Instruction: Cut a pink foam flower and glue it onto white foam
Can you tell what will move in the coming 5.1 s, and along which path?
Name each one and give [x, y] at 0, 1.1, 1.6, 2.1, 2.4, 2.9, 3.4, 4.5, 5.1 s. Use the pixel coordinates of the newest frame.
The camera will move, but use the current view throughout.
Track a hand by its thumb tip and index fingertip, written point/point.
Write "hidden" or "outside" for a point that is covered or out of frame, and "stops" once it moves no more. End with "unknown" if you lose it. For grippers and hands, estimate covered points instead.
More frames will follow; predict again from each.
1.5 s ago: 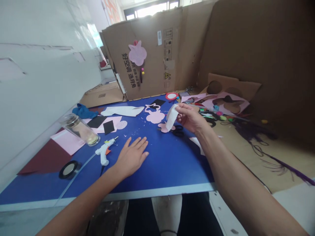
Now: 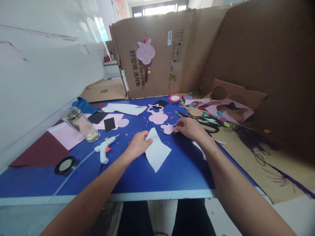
white foam piece: [157, 150] [158, 141] [157, 140] [157, 143] stops
pink foam flower cutout: [169, 129] [168, 129] [172, 118] [159, 122] [156, 122] [155, 124] [155, 134] [155, 138] [156, 139]
left hand: [153, 142]/[154, 140] [154, 131]/[155, 129] [149, 127]/[149, 119] [150, 117]/[151, 121] [145, 114]/[151, 122] [151, 125]/[149, 126] [154, 128]/[153, 128] [154, 135]/[156, 130] [151, 132]/[153, 129]
right hand: [174, 128]/[175, 128] [174, 129]/[176, 130] [174, 119]/[180, 122] [164, 125]/[170, 126] [162, 126]/[169, 127] [161, 128]/[165, 129] [162, 126]/[163, 123] [158, 136]/[162, 136] [161, 138]/[164, 138]

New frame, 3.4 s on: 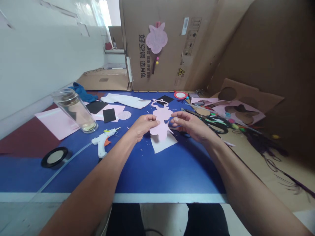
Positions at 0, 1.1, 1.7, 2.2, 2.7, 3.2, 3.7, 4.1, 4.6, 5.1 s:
pink foam flower cutout: [161, 130] [160, 134] [161, 135] [161, 136] [165, 137] stops
left hand: [161, 123]/[159, 123] [160, 130]/[161, 125] [155, 127]/[158, 124] [153, 127]/[158, 126] [154, 136]/[162, 140] [155, 130]/[164, 131] [152, 130]/[160, 129] [155, 136]/[161, 130] [156, 130]/[160, 128] [156, 131]/[160, 128]
right hand: [172, 120]/[171, 118] [164, 132]/[168, 132] [166, 135]/[169, 135] [167, 136]/[169, 135] [170, 131]/[171, 133] [174, 129]/[174, 130] [170, 135]/[169, 134] [171, 134]/[170, 136] [172, 134]/[171, 137] [175, 130]/[171, 132]

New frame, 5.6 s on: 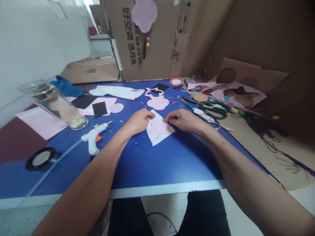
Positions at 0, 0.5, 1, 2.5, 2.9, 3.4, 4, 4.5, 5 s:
left hand: [146, 119]/[155, 118] [146, 118]/[155, 116] [154, 125]/[162, 129] [147, 129]/[160, 131] [148, 128]/[160, 132] [148, 129]/[160, 132] [151, 128]/[161, 130] [151, 129]/[161, 131] [148, 129]/[160, 131]
right hand: [171, 121]/[164, 123] [171, 122]/[164, 124] [174, 117]/[167, 119] [165, 127]/[167, 126] [165, 127]/[167, 125] [164, 126]/[166, 125] [164, 126]/[166, 125] [164, 127]/[166, 125] [171, 118]/[165, 121]

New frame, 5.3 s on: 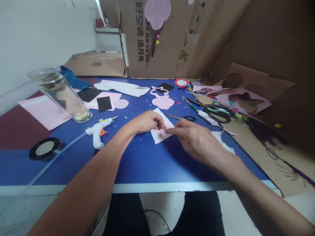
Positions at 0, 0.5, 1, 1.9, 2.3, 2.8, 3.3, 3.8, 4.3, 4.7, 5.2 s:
right hand: [181, 132]/[166, 132] [177, 135]/[162, 134] [176, 139]/[162, 136] [183, 139]/[167, 135] [185, 140]/[169, 135] [188, 141]/[175, 134] [189, 142]/[173, 136] [193, 141]/[177, 132] [187, 131]/[175, 124] [184, 128]/[171, 123] [165, 116]/[161, 116]

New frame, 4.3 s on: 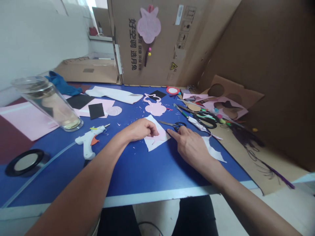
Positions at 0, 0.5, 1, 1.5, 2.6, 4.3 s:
white hot glue gun: [89, 140] [89, 140] [89, 140] [84, 146] [91, 124] [109, 112]
left hand: [147, 135]/[157, 137] [146, 135]/[157, 138] [150, 137]/[156, 138] [148, 138]/[157, 139] [147, 137]/[157, 138] [152, 220]/[163, 206]
right hand: [179, 137]/[168, 130] [176, 135]/[164, 130] [158, 124]/[154, 124] [87, 144]/[84, 139] [82, 142]/[80, 130] [99, 139]/[113, 122]

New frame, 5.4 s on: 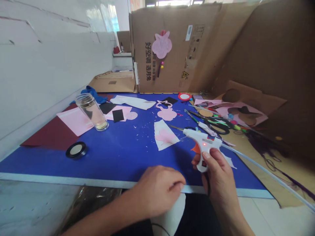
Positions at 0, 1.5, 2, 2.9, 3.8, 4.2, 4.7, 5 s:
white hot glue gun: [203, 144] [205, 147] [203, 147] [203, 147] [185, 138] stops
left hand: [179, 181]/[185, 189] [161, 137]/[169, 140] [168, 142]/[169, 140] [166, 137]/[171, 138] stops
right hand: [200, 150]/[199, 152] [197, 150]/[198, 160] [195, 150]/[197, 158] [195, 150]/[196, 158] [182, 143]/[182, 145] stops

